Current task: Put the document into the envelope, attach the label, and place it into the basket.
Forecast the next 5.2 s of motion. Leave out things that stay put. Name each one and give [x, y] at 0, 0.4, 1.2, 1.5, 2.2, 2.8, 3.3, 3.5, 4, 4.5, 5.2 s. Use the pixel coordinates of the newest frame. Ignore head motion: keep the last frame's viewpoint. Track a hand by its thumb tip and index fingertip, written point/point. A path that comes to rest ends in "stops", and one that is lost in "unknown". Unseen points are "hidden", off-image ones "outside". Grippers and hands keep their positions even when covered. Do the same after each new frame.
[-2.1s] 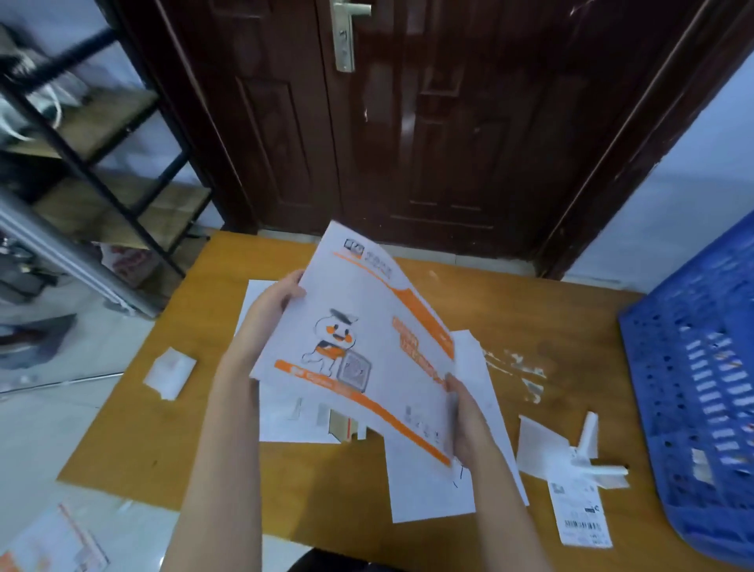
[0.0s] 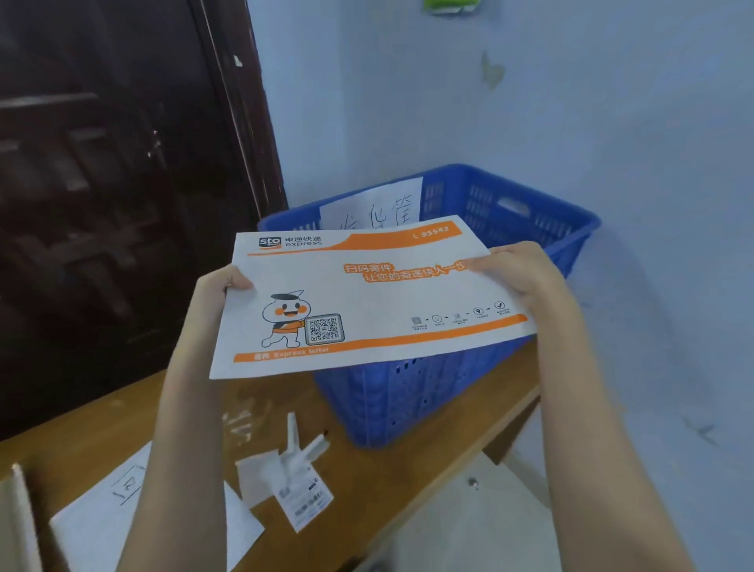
white and orange express envelope: [371, 295] [395, 237] [418, 263] [414, 289] [402, 315] [416, 300] [416, 300] [416, 300] hidden hidden hidden
white envelope with brown flap: [12, 525] [12, 525] [12, 525] [12, 525] [12, 525] [12, 525] [12, 525] [12, 525] [12, 525] [12, 525] outside
right hand: [464, 262]/[470, 264] [456, 218]/[463, 219] [441, 246]/[446, 245] [439, 274]/[447, 271] [429, 304]/[442, 301] [423, 270]/[434, 278] [364, 206]/[372, 223] [293, 194]/[302, 214] [75, 425]/[111, 423] outside/[4, 539] outside/[46, 561]

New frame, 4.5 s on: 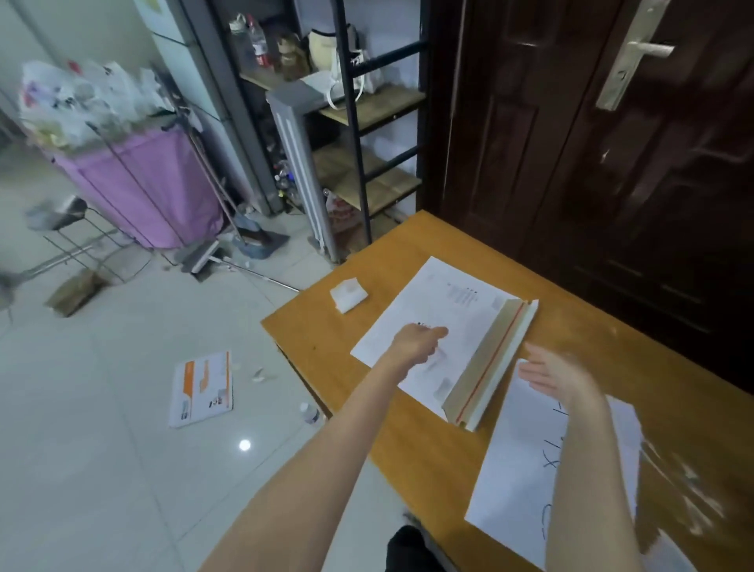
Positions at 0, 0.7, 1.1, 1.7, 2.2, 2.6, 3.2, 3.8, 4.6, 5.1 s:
white envelope with brown flap: [445, 339] [444, 349] [457, 356] [464, 356] [468, 362] [463, 358] [458, 361] [475, 357] [482, 344] [485, 363]
left hand: [444, 331]/[435, 344] [399, 309]/[376, 296] [433, 318]/[395, 296] [417, 321]/[412, 298] [426, 320]/[410, 304] [508, 357]/[488, 302] [494, 367]/[509, 346] [475, 334]/[506, 312] [477, 315]/[506, 312] [460, 307]/[490, 300]
right hand: [523, 344]/[523, 359] [480, 365]/[497, 375] [507, 369]/[503, 365] [519, 376]/[515, 369] [509, 363]/[516, 368] [501, 366]/[504, 366] [498, 374]/[502, 375] [509, 358]/[518, 345] unknown

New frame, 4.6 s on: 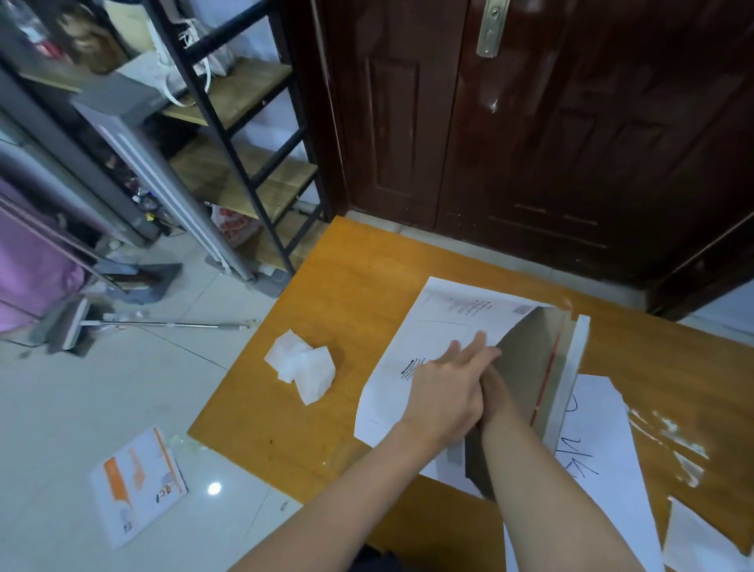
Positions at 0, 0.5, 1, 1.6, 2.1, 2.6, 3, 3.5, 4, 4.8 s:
white envelope with brown flap: [465, 377] [471, 390] [472, 372] [480, 406] [489, 425] [480, 423] [475, 420] [470, 416] [472, 419] [481, 423]
white document with handwritten characters: [589, 472] [589, 472] [589, 472] [583, 487] [576, 475] [620, 459] [659, 445] [650, 436] [618, 462] [594, 448]
left hand: [467, 375]/[495, 357] [444, 370]/[471, 345] [478, 356]/[496, 328] [511, 414]/[525, 384] [515, 428]/[524, 397] [523, 428]/[528, 397] [519, 428]/[525, 396] [516, 426]/[523, 395] [520, 426]/[527, 397] [530, 428]/[540, 392]

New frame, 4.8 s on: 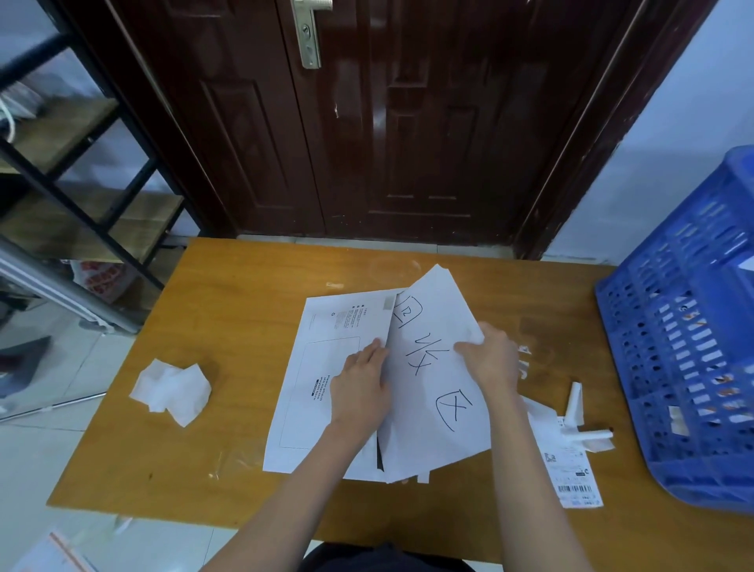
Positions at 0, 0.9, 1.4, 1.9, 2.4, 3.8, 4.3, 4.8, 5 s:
white envelope with brown flap: [339, 382] [340, 375] [352, 374] [373, 369] [381, 373] [384, 384] [395, 398] [390, 384] [392, 378]
white document with handwritten characters: [434, 372] [426, 361] [420, 366] [414, 362] [409, 355] hidden hidden hidden hidden
left hand: [379, 372]/[384, 340] [379, 377]/[389, 340] [384, 364]/[387, 330] [394, 355]/[389, 318] [401, 358]/[400, 324] [361, 389]/[349, 365] [378, 416]/[381, 405] [419, 433]/[404, 410] [382, 397]/[388, 389]
right hand: [462, 344]/[462, 335] [461, 326]/[462, 321] [430, 348]/[434, 345] [407, 376]/[406, 362] [404, 367]/[397, 371] [445, 392]/[474, 408] [494, 368]/[475, 349] [452, 333]/[448, 314] [439, 357]/[448, 336]

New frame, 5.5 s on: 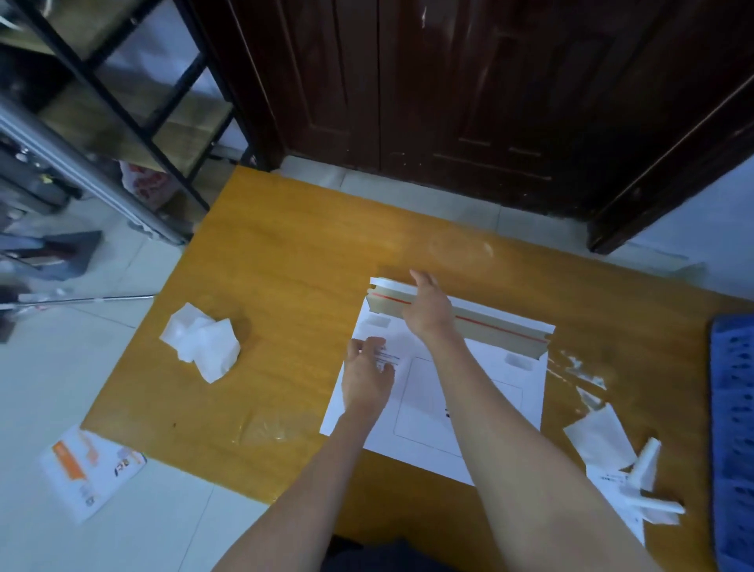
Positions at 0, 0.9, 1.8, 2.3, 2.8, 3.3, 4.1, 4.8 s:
white envelope with brown flap: [442, 380] [438, 388] [437, 392] stops
barcode shipping label: [619, 505] [619, 505] [619, 505] [619, 505] [619, 505] [614, 499] [562, 458] [491, 401]
left hand: [385, 366]/[382, 342] [385, 360]/[373, 320] [501, 401]/[508, 354] [418, 353]/[385, 320] [541, 436]/[545, 436] [577, 492]/[568, 480] [571, 450]/[570, 457] [501, 404]/[502, 406]
right hand: [418, 308]/[415, 268] [394, 349]/[387, 316] [518, 391]/[526, 361] [505, 390]/[518, 364] [574, 442]/[585, 432] [607, 528]/[613, 522] [564, 461]/[568, 453] [503, 411]/[503, 412]

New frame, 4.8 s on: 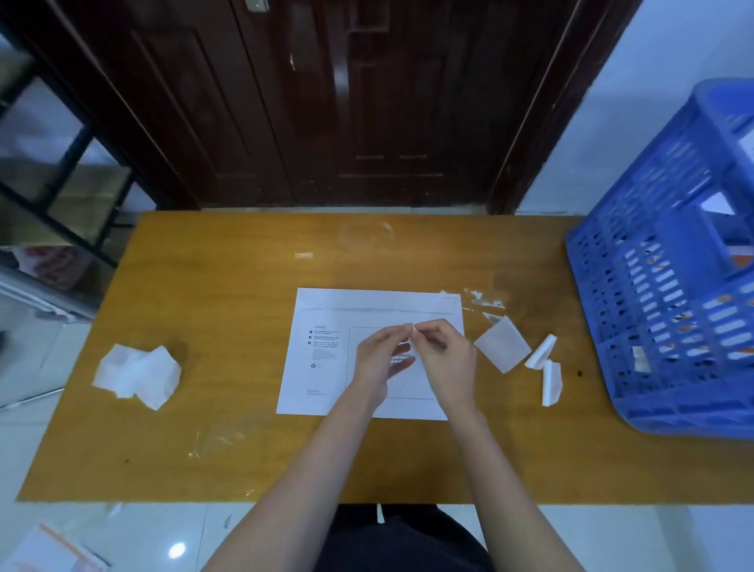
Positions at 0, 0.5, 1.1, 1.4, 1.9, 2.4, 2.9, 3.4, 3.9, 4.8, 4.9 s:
barcode shipping label: [412, 336] [401, 336] [396, 334] [394, 331] [393, 335] [394, 337] [393, 339] [394, 342] [399, 347] [392, 360] [391, 359]
left hand: [413, 328]/[416, 332] [396, 329]/[406, 331] [391, 325]/[391, 328] [392, 321]/[392, 324] [388, 321]/[389, 322] [390, 319]/[390, 322] [389, 316]/[388, 324] [388, 318]/[384, 330] [387, 323]/[386, 331] [376, 328]/[381, 334] [375, 328]/[379, 334]
right hand: [415, 332]/[415, 333] [404, 331]/[396, 331] [399, 329]/[391, 324] [399, 323]/[392, 320] [395, 319]/[389, 319] [397, 320]/[389, 319] [396, 321]/[389, 322] [391, 324]/[385, 329] [393, 328]/[387, 329] [385, 334]/[381, 334] [383, 333]/[380, 335]

